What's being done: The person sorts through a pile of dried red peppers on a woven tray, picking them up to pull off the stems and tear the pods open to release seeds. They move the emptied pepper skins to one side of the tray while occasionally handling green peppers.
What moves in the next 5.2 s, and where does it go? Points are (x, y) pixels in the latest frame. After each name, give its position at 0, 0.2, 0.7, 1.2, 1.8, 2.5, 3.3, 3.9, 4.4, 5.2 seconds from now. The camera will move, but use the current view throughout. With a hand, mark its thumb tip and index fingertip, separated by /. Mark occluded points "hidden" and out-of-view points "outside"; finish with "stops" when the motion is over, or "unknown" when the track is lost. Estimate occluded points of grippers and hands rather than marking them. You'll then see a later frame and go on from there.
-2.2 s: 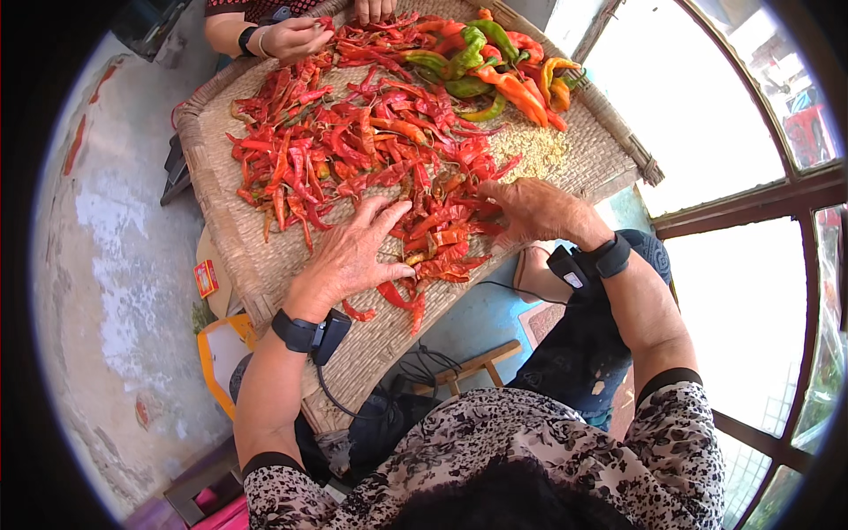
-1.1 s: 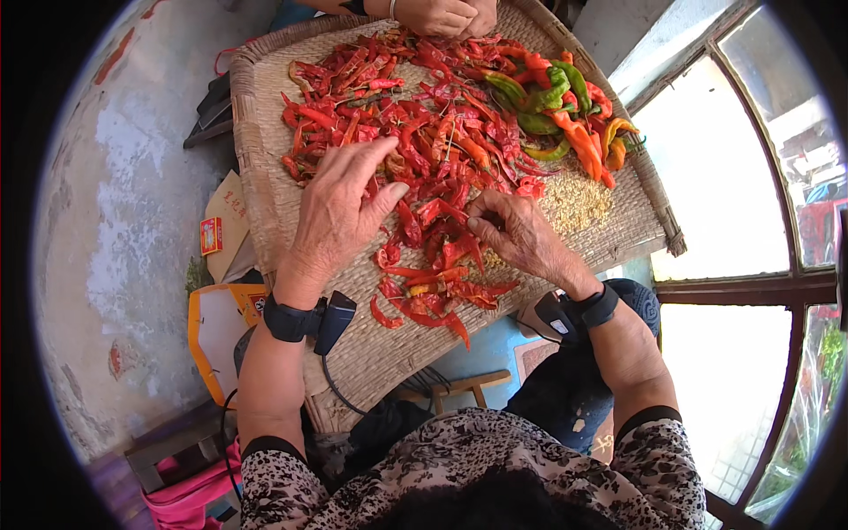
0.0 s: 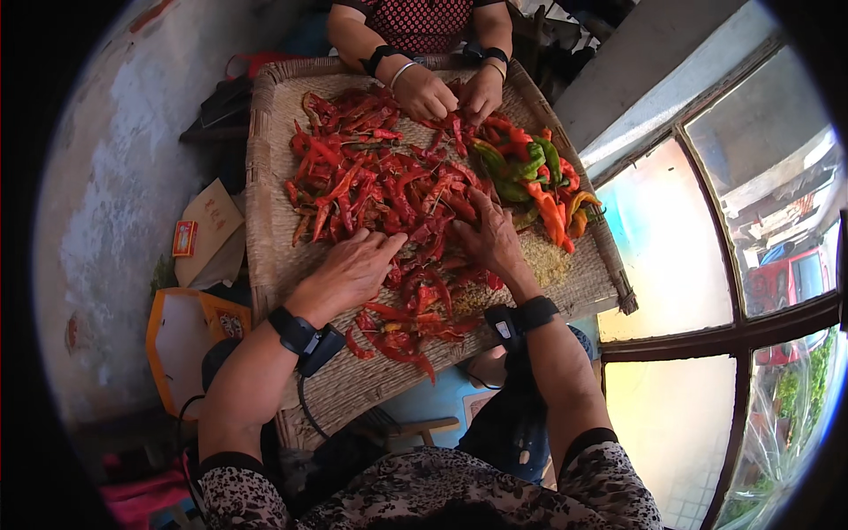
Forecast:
glossy orange-red dried pepper: hidden hidden (459, 238) (444, 244) (414, 238) hidden hidden hidden hidden hidden
left hand: (386, 265)/(399, 233) (390, 261)/(390, 233) (388, 254)/(392, 233) (376, 203)/(377, 192) (386, 210)/(381, 204) (409, 267)/(411, 256) (378, 262)/(393, 250) (354, 189)/(332, 146) (405, 267)/(398, 250) (386, 239)/(381, 236)
right hand: (461, 222)/(471, 187) (424, 262)/(420, 223) (479, 250)/(469, 227) (467, 258)/(461, 246) (444, 266)/(440, 231) (438, 269)/(432, 242) (427, 267)/(415, 239) (439, 251)/(437, 259) (418, 256)/(416, 261) (423, 276)/(418, 257)

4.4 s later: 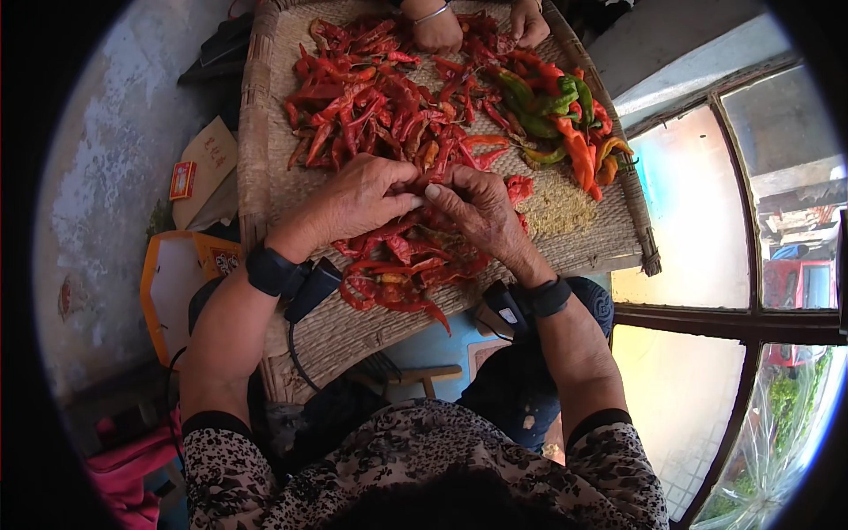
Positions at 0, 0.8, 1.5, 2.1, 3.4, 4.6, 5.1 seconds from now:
left hand: (415, 196)/(408, 177) (396, 165)/(390, 160) (408, 226)/(387, 208) (409, 173)/(395, 165) (388, 214)/(372, 202) (398, 185)/(390, 175) (407, 191)/(401, 184)
right hand: (431, 184)/(428, 190) (435, 209)/(431, 187) (437, 208)/(437, 201) (446, 231)/(446, 221) (453, 199)/(459, 200) (441, 202)/(443, 184) (468, 178)/(465, 174)

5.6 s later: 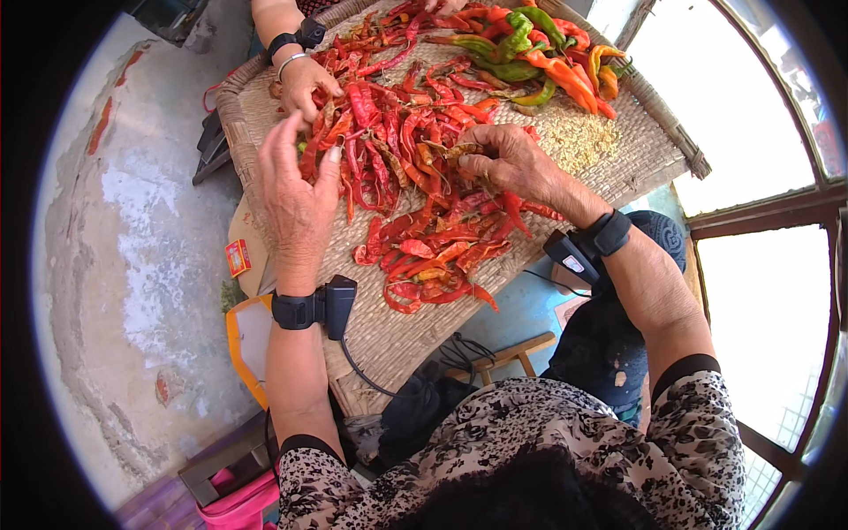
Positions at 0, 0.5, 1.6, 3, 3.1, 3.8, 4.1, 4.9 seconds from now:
yellow-brown dried pepper: (395, 168) (414, 183) (317, 149) hidden hidden hidden hidden hidden
slender orange-red dried pepper: hidden hidden hidden (408, 173) (408, 173) (408, 173) (408, 173) (375, 172)
left hand: (332, 148)/(300, 111) (386, 168)/(381, 166) (378, 178)/(372, 153) (377, 195)/(371, 188) (370, 191)/(366, 185) (367, 193)/(372, 178) (350, 161)/(348, 122) (341, 156)/(335, 146)
right hand: (460, 158)/(458, 155) (439, 166)/(440, 164) (448, 171)/(455, 168) (444, 193)/(439, 180) (445, 191)/(440, 177) (447, 201)/(443, 193) (445, 203)/(444, 191) (452, 205)/(445, 193)

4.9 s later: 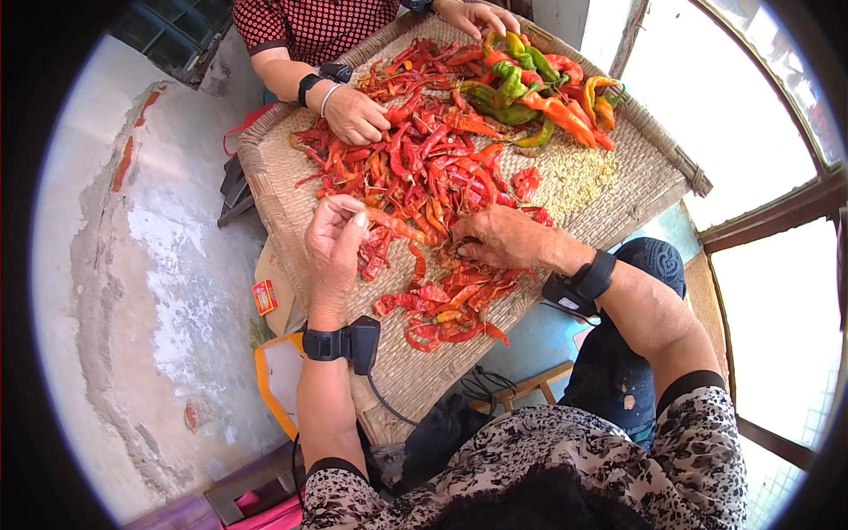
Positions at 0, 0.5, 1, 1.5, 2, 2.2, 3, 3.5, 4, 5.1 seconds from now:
short orange dried pepper: hidden hidden hidden (436, 209) (436, 209) (436, 209) (423, 239) (418, 232) (359, 196) hidden
left hand: (362, 211)/(355, 201) (428, 259)/(422, 234) (417, 261)/(413, 239) (446, 252)/(438, 229) (393, 219)/(389, 223) (374, 207)/(373, 210) (426, 243)/(425, 241) (411, 230)/(417, 215) (377, 203)/(346, 172) (392, 208)/(390, 206)
right hand: (467, 249)/(460, 238) (459, 236)/(460, 225) (463, 236)/(462, 227) (447, 235)/(446, 217) (448, 203)/(448, 174) (479, 175)/(485, 149) (477, 239)/(466, 224) (489, 209)/(488, 199) (476, 213)/(473, 211) (452, 199)/(446, 194)

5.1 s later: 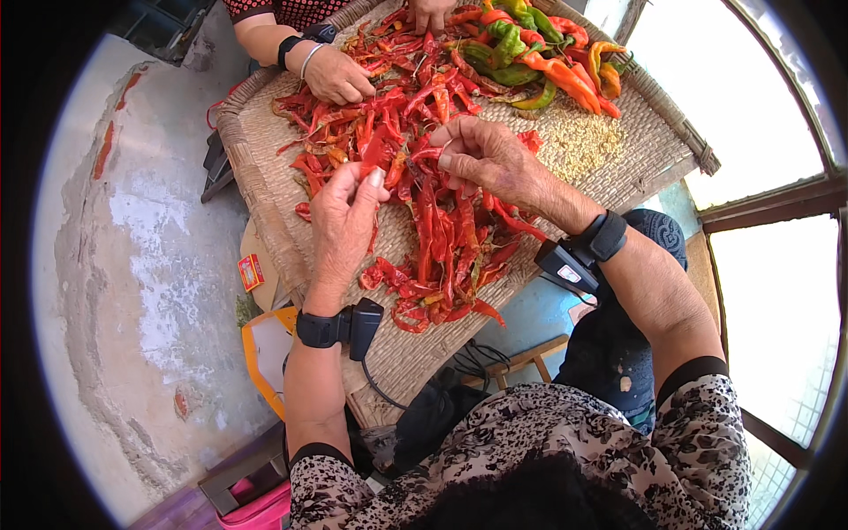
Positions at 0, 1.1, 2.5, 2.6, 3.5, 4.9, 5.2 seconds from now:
broad red dried pepper: (379, 151) (318, 162) hidden hidden hidden hidden hidden
left hand: (378, 170)/(376, 169) (384, 187)/(370, 164) (380, 199)/(372, 183) (369, 187)/(361, 172) (298, 156)/(274, 138) (393, 207)/(395, 187) (327, 159)/(316, 143)
right hand: (443, 160)/(437, 155) (464, 151)/(493, 162) (457, 163)/(464, 150) (455, 150)/(463, 143) (525, 130)/(515, 118) (478, 197)/(454, 182) (476, 181)/(450, 162)

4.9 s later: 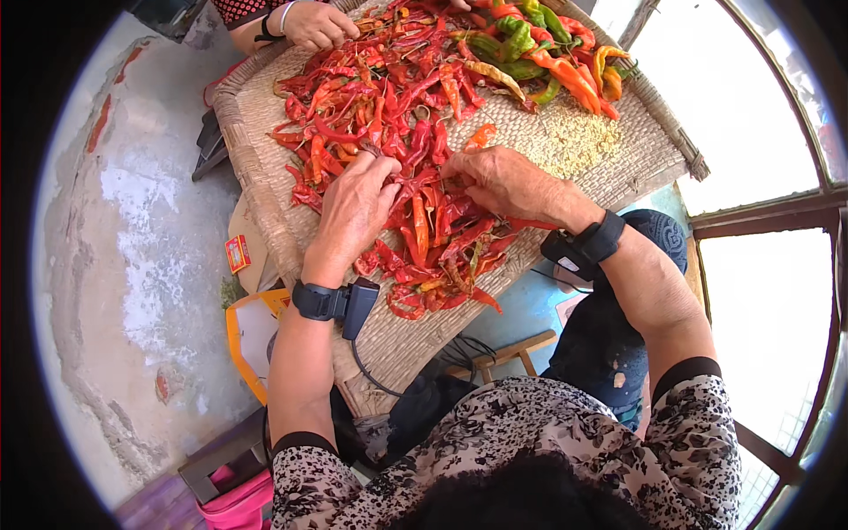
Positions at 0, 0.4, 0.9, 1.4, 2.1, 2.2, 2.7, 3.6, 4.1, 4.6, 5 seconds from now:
long pointed red pepper: (527, 224) (527, 224) (527, 224) (527, 224) (527, 224) (527, 224) (527, 224) (527, 224) (454, 187) (489, 127) (489, 127)
red dried pepper: hidden hidden hidden hidden hidden hidden hidden (299, 115) (277, 133) stops
left hand: (386, 193)/(389, 173) (324, 141)/(313, 125) (391, 174)/(387, 161) (406, 164)/(389, 139) (348, 147)/(315, 110) (365, 151)/(339, 109) (301, 135)/(279, 116) (323, 131)/(315, 122) (432, 177)/(422, 149) (313, 136)/(293, 124) (422, 188)/(431, 156)
right hand: (471, 188)/(448, 171) (471, 171)/(446, 151) (479, 188)/(452, 163) (460, 156)/(449, 134) (450, 158)/(449, 151) (452, 161)/(447, 152) (485, 137)/(488, 120) (468, 172)/(477, 150) (450, 150)/(445, 127) (462, 178)/(463, 156) (469, 183)/(461, 171)

